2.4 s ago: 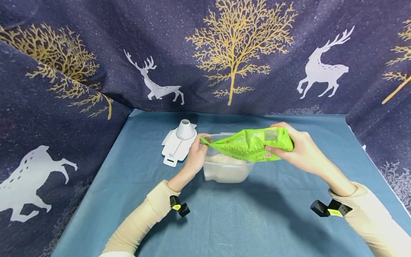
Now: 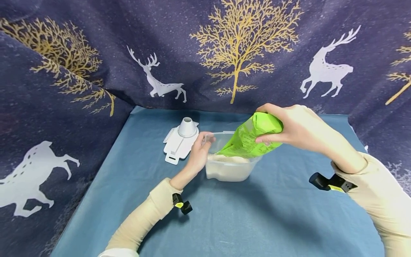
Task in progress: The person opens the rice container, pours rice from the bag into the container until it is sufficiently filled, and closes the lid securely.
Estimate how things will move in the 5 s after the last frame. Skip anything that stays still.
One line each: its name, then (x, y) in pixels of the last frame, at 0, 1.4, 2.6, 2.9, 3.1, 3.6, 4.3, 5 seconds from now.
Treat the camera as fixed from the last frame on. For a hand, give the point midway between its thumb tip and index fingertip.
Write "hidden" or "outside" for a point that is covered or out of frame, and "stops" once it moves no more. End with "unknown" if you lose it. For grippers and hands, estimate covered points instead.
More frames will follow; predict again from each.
green rice bag: (252, 138) (261, 139) (259, 138) (262, 132) (266, 127) (267, 120) (275, 125) (285, 141)
right hand: (256, 129) (269, 126) (283, 136) (282, 142) (282, 142) (283, 139) (284, 143) (288, 151)

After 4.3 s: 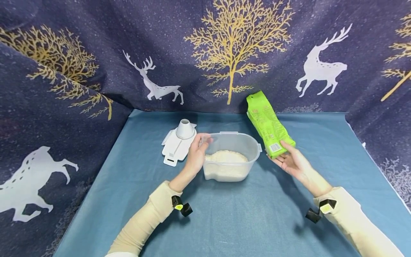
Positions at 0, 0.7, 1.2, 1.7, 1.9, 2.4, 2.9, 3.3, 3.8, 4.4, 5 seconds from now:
green rice bag: (268, 124) (278, 139) (277, 144) stops
left hand: (208, 139) (208, 140) (208, 140) (208, 140) (208, 139) (208, 139) (208, 138) (208, 138) (205, 136) (185, 130) (178, 133)
right hand: (280, 142) (284, 149) (286, 151) (293, 155) (295, 152) (287, 143) (269, 136) (255, 135) (250, 135) stops

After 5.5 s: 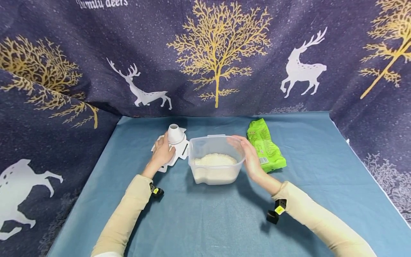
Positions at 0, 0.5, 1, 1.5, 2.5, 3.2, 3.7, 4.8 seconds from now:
white lid with spout: (174, 147) (173, 147) (172, 146) (174, 144) (176, 139) (175, 135) (179, 133) (203, 143)
left hand: (168, 140) (166, 146) (163, 149) (166, 147) (167, 139) (164, 139) (167, 138) (189, 147)

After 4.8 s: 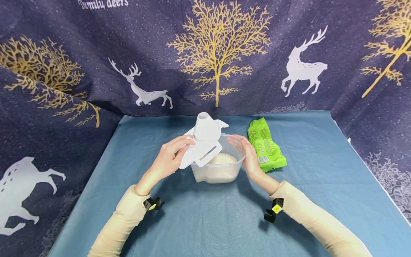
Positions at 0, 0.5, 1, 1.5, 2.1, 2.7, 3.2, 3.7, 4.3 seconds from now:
white lid with spout: (203, 141) (208, 144) (211, 144) (212, 144) (214, 144) (216, 142) (220, 148) stops
left hand: (189, 146) (194, 148) (197, 147) (199, 146) (199, 146) (200, 145) (205, 148) (209, 150) (214, 142)
right hand: (236, 137) (236, 137) (237, 138) (237, 138) (238, 140) (238, 140) (247, 136) (245, 138) (247, 141)

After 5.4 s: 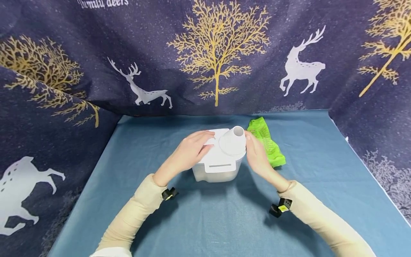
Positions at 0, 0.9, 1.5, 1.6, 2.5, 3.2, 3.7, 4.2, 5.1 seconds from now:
left hand: (213, 142) (213, 142) (213, 141) (213, 141) (213, 140) (212, 140) (208, 138) (198, 130) (200, 130)

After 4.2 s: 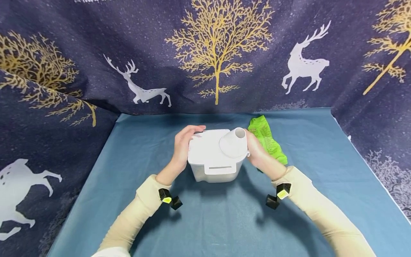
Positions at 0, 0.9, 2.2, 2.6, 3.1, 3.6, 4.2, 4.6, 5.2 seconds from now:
left hand: (198, 131) (200, 130) (206, 142) (205, 142) (206, 142) (205, 142) (207, 143) stops

